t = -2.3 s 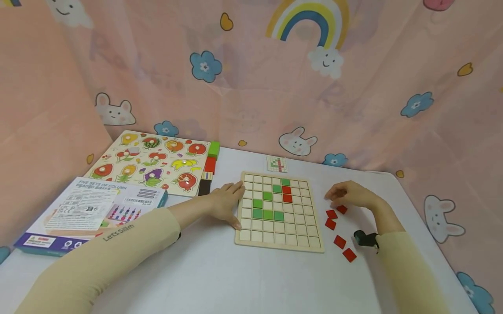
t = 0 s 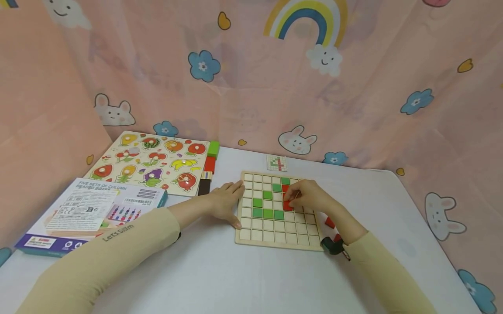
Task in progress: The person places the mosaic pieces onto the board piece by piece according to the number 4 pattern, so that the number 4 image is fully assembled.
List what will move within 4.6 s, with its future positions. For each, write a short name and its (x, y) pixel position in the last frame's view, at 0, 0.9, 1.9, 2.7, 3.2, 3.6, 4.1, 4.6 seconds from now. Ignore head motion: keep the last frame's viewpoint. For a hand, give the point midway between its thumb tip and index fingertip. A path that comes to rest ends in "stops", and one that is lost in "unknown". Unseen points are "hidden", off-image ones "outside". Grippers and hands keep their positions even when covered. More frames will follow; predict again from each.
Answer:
red square mosaic tile: hidden hidden (330, 211) (312, 203) (290, 215) stops
right hand: (290, 204) (290, 203) (333, 214) (314, 201) (292, 212) (292, 214) (320, 209) (332, 222)

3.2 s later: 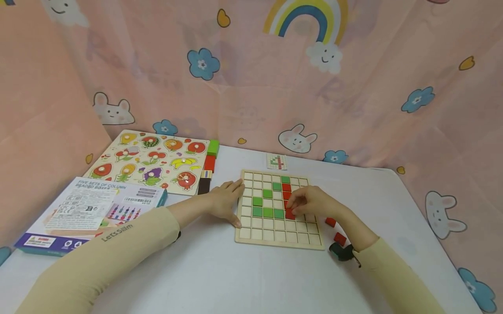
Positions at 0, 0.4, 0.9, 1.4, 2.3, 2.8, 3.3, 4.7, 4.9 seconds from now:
red square mosaic tile: (330, 222) (330, 222) (330, 222) (330, 222) (318, 211) (293, 223) stops
right hand: (292, 211) (292, 213) (320, 208) (332, 221) (321, 212) (296, 221) (294, 222) (341, 237) (340, 238)

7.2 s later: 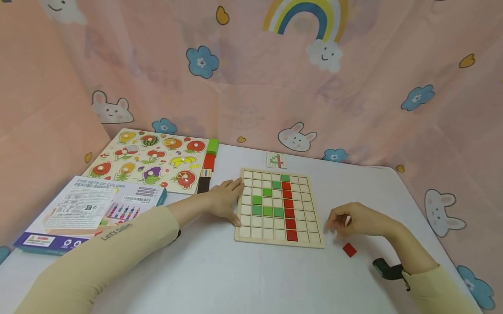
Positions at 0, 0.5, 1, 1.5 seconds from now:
red square mosaic tile: (349, 249) (349, 249) (344, 235) (310, 210)
right hand: (334, 233) (350, 251) (347, 236) (312, 209)

